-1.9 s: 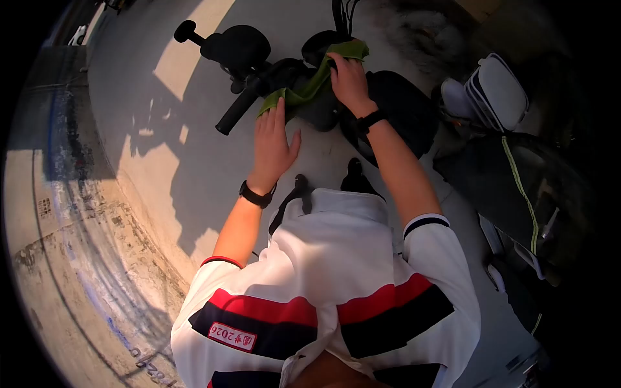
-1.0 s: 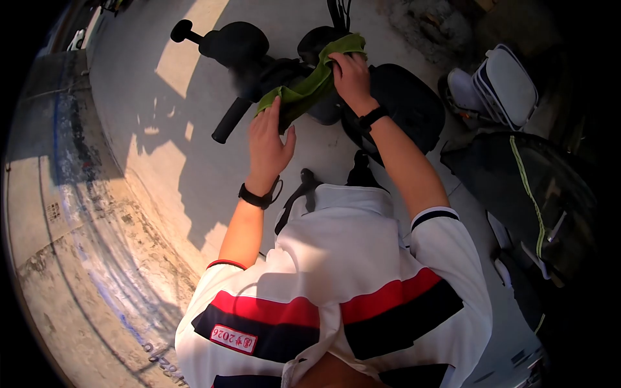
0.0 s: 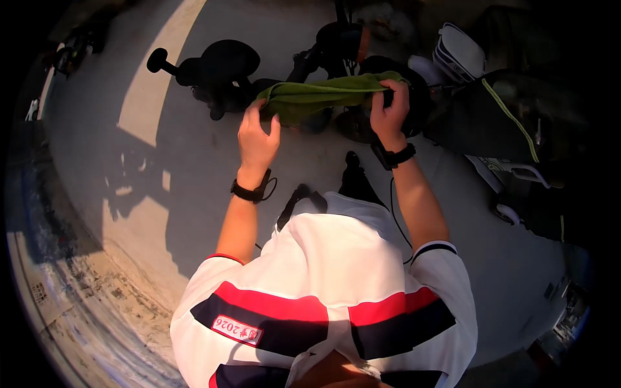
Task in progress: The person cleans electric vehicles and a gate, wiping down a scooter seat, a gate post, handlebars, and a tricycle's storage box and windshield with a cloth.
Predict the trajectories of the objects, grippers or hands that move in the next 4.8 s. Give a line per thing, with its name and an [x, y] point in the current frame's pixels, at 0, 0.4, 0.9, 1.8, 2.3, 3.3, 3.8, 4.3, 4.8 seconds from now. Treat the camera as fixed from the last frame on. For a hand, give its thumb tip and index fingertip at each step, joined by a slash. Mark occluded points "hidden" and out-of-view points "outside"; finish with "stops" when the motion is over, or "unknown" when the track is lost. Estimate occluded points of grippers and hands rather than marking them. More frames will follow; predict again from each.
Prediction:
green cloth: [322, 95] [311, 101] [311, 88] [291, 122] [206, 131] [166, 78] [175, 60] [199, 74] [219, 63]
left hand: [276, 117]/[264, 99] [293, 109]/[280, 88] [292, 102]/[293, 78] [252, 125]/[256, 114] [175, 127]/[172, 121] [135, 97]/[135, 97] [149, 74]/[150, 72] [174, 69]/[176, 67] [196, 65]/[196, 55]
right hand: [378, 89]/[381, 84] [340, 94]/[338, 85] [331, 82]/[328, 73] [336, 125]/[335, 118] [250, 125]/[247, 118] [198, 55]/[199, 53] [205, 55]/[209, 54] [232, 69]/[237, 68] [238, 59]/[250, 51]

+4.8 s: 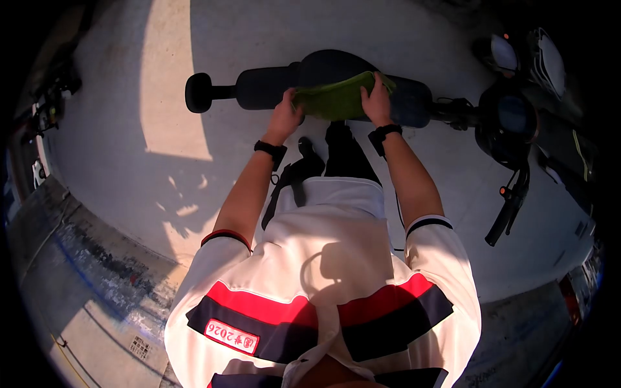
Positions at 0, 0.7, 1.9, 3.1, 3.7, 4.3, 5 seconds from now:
green cloth: [339, 98] [328, 85] [342, 91] [318, 91] [336, 113] [299, 99] [345, 95]
left hand: [301, 106]/[293, 89] [314, 110]/[308, 86] [313, 106]/[313, 98] [293, 104]/[291, 91] [300, 121]/[303, 116] [259, 105]/[258, 99] [323, 98]/[332, 81]
right hand: [364, 88]/[376, 73] [324, 80]/[325, 58] [357, 68]/[363, 59] [331, 78]/[326, 59] [352, 105]/[363, 85] [310, 88]/[317, 72] [361, 84]/[381, 77]

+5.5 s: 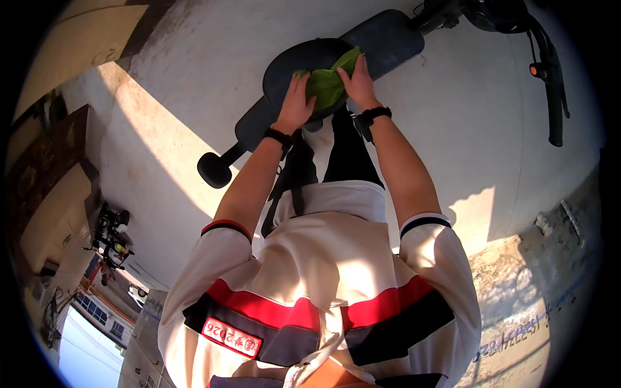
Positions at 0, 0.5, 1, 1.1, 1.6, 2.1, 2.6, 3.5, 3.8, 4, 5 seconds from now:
green cloth: [327, 84] [313, 104] [307, 115] [308, 112] [310, 104] [306, 113] [315, 107] [303, 105] [296, 109] [311, 105] [305, 98]
left hand: [313, 96]/[309, 74] [294, 121]/[295, 104] [288, 126]/[289, 112] [288, 125]/[289, 111] [286, 125]/[288, 111] [285, 108]/[274, 86] [308, 92]/[297, 71] [273, 132]/[278, 123] [273, 131]/[271, 120] [282, 125]/[280, 112] [284, 112]/[262, 98]
right hand: [337, 69]/[362, 54] [325, 95]/[356, 88] [318, 114]/[341, 101] [322, 107]/[344, 91] [325, 86]/[350, 71] [320, 112]/[335, 92] [328, 101]/[345, 79] [301, 126]/[287, 109] [305, 126]/[297, 108] [316, 121]/[321, 98] [309, 115]/[299, 97]

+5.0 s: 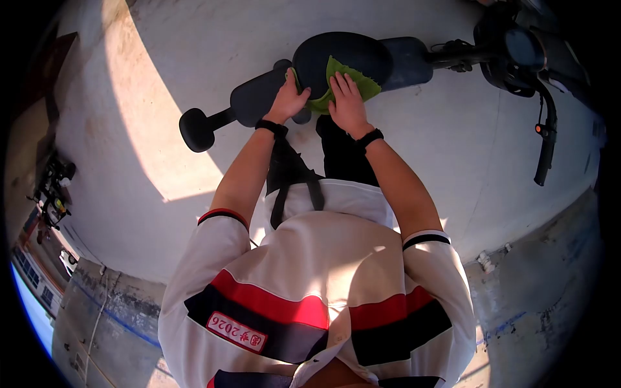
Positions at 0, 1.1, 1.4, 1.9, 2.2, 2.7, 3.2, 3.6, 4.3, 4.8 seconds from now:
green cloth: [336, 83] [222, 135] [174, 141] [129, 196] [99, 198] [84, 213] [62, 174] [38, 131] hidden hidden
left hand: [308, 89]/[288, 68] [191, 152]/[189, 148] [145, 171]/[143, 169] [111, 214]/[111, 212] [95, 219]/[94, 218] [82, 230]/[82, 230] [61, 196]/[60, 196] [35, 162]/[35, 162] unknown
right hand: [333, 101]/[332, 79] [260, 113]/[255, 101] [213, 112]/[215, 105] [137, 158]/[133, 154] [103, 175]/[101, 170] [79, 186]/[77, 184] [58, 137]/[56, 136] [44, 94]/[43, 93] unknown

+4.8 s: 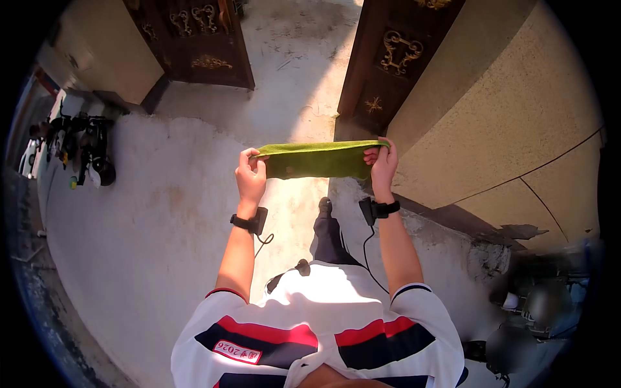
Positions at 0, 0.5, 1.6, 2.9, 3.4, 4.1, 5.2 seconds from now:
green cloth: [316, 159] [350, 59] [389, 28] [406, 58] [434, 105] [453, 125] [463, 123]
left hand: [260, 157]/[257, 150] [304, 51]/[302, 51] [366, 10]/[367, 8] [394, 39]/[394, 37] [424, 69]/[425, 67] [462, 91]/[454, 86] [468, 98]/[460, 93]
right hand: [384, 144]/[377, 138] [397, 59]/[393, 56] [415, 48]/[418, 43] [424, 79]/[427, 76] [455, 147]/[460, 144] [470, 168]/[475, 167] [479, 149]/[483, 147]

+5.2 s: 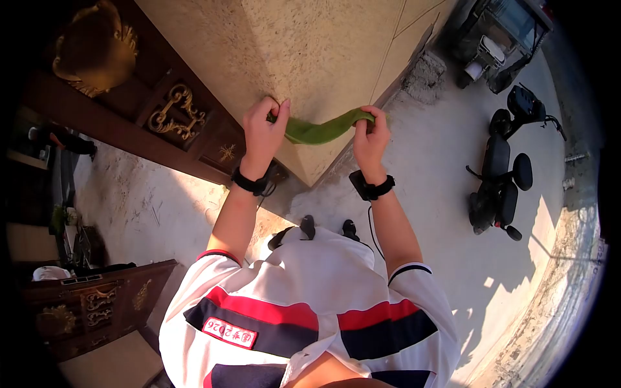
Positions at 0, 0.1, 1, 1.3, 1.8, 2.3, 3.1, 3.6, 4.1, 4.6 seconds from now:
green cloth: [320, 132] [321, 133] [295, 148] [256, 166] [177, 166] [141, 169] [119, 120] [99, 127] [111, 134] [122, 121]
left hand: [288, 103]/[274, 114] [287, 104]/[274, 115] [238, 155]/[236, 144] [200, 173]/[196, 168] [141, 189]/[138, 187] [119, 199]/[116, 199] [103, 143]/[95, 139] [92, 138]/[82, 133] [104, 145]/[97, 139] [114, 133]/[105, 125]
right hand: [362, 117]/[361, 109] [362, 116]/[362, 106] [336, 130]/[331, 120] [287, 149]/[290, 136] [210, 136]/[210, 124] [168, 123]/[168, 114] [137, 99]/[136, 93] [104, 122]/[93, 122] [120, 130]/[107, 132] [136, 115]/[126, 112]

